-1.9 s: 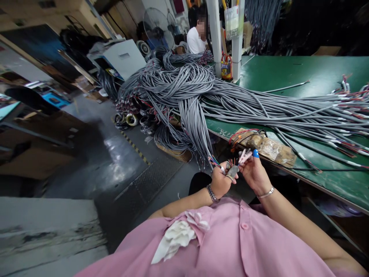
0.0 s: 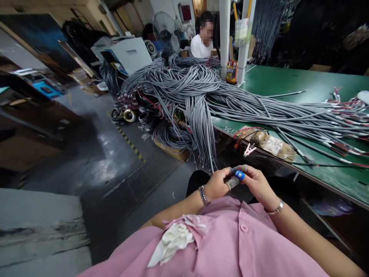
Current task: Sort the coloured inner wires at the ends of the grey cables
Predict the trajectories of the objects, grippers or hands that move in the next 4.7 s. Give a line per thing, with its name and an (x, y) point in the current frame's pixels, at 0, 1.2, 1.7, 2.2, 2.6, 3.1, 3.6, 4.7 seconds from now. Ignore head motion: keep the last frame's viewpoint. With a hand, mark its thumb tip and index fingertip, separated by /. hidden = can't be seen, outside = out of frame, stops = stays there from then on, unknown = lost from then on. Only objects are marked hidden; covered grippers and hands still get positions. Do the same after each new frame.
grey cables with coloured wire ends: (233, 177) (238, 166) (236, 165) (236, 165) (236, 164) (240, 164) stops
left hand: (239, 182)/(238, 179) (241, 167)/(237, 171) (239, 164)/(236, 169) (240, 162)/(235, 168) (239, 163)/(234, 169) (243, 165)/(240, 166) (241, 163)/(240, 165) (242, 162)/(238, 164)
right hand: (237, 174)/(234, 172) (246, 164)/(243, 162) (244, 163)/(244, 166) (245, 166)/(246, 169) (258, 157)/(253, 161) (257, 145)/(247, 152) (258, 145)/(249, 150) (258, 144)/(248, 148)

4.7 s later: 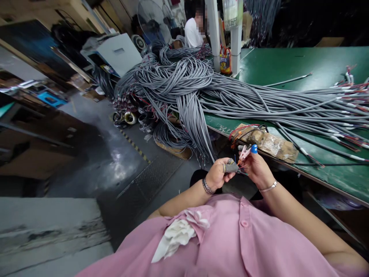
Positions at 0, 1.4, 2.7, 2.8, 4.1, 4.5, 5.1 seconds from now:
left hand: (237, 167)/(233, 169) (238, 168)/(233, 172) (237, 170)/(233, 176) (235, 171)/(231, 177) (233, 168)/(229, 173) (235, 164)/(232, 169) (232, 168)/(228, 173)

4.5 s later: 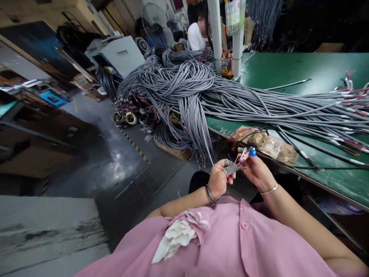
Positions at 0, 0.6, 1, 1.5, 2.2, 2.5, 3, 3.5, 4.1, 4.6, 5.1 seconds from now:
grey cables with coloured wire ends: (234, 167) (230, 171) (232, 173) (235, 178) (234, 175) (234, 175) (231, 172) (230, 172) (231, 174) (230, 172) (232, 167)
left hand: (236, 166)/(232, 171) (232, 170)/(229, 175) (235, 172)/(231, 177) (244, 181)/(238, 183) (241, 176)/(239, 181) (240, 177)/(238, 183) (236, 172)/(235, 176) (234, 172)/(232, 176) (236, 174)/(233, 177) (233, 172)/(231, 175) (236, 167)/(234, 168)
right hand: (251, 149)/(241, 152) (254, 151)/(242, 157) (248, 157)/(239, 163) (240, 172)/(240, 175) (243, 173)/(242, 174) (239, 171)/(240, 173) (237, 167)/(240, 171) (247, 163)/(244, 168) (238, 171)/(238, 173) (239, 171)/(240, 173) (255, 148)/(245, 157)

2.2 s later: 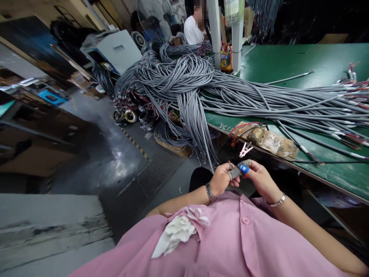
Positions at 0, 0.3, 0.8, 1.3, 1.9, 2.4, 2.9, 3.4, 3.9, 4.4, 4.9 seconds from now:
grey cables with coloured wire ends: (234, 170) (233, 171) (231, 168) (230, 167) (231, 169) (230, 168) (232, 162) stops
left hand: (240, 171)/(238, 176) (240, 173)/(238, 178) (236, 168)/(235, 172) (234, 168)/(232, 171) (236, 169)/(233, 172) (233, 167)/(231, 171) (236, 163)/(234, 164) (237, 164)/(235, 165) stops
right hand: (242, 169)/(242, 169) (239, 166)/(240, 168) (236, 163)/(240, 167) (247, 158)/(244, 164) (238, 166)/(238, 169) (238, 166)/(240, 169) (255, 144)/(244, 152) (253, 143)/(243, 149) (250, 147)/(244, 150) (255, 144)/(243, 148) (255, 143)/(244, 148)

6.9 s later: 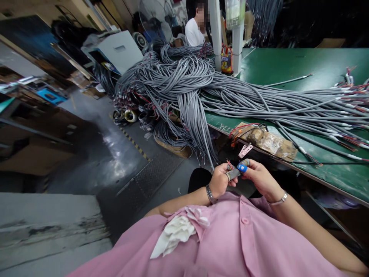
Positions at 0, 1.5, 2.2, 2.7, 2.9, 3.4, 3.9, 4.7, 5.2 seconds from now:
grey cables with coloured wire ends: (234, 170) (232, 166) (232, 162) (232, 162) (232, 164) (235, 170) (233, 167) (230, 166) (228, 165)
left hand: (239, 171)/(235, 175) (236, 166)/(233, 170) (236, 161)/(234, 165) (236, 162)/(234, 165) (236, 163)/(234, 167) (241, 172)/(237, 175) (239, 168)/(237, 174) (235, 165)/(236, 171) (232, 164)/(233, 171)
right hand: (240, 167)/(241, 169) (257, 145)/(243, 152) (253, 145)/(243, 151) (255, 143)/(244, 148) (259, 144)/(244, 150) (240, 164)/(241, 168) (243, 166)/(241, 167) (239, 163)/(240, 166) (238, 163)/(238, 166)

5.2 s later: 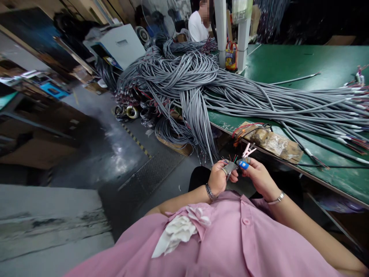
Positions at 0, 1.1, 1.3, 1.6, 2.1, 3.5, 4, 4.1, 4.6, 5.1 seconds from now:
grey cables with coloured wire ends: (230, 165) (235, 165) (236, 162) (238, 163) (235, 168) (234, 164) stops
left hand: (234, 164)/(236, 171) (241, 166)/(241, 171) (241, 163)/(240, 167) (242, 164)/(242, 169) (240, 168)/(239, 174) (239, 163)/(239, 169) stops
right hand: (241, 164)/(241, 167) (256, 149)/(246, 155) (259, 147)/(245, 152) (258, 144)/(246, 146) (262, 145)/(247, 151) (254, 150)/(249, 153) stops

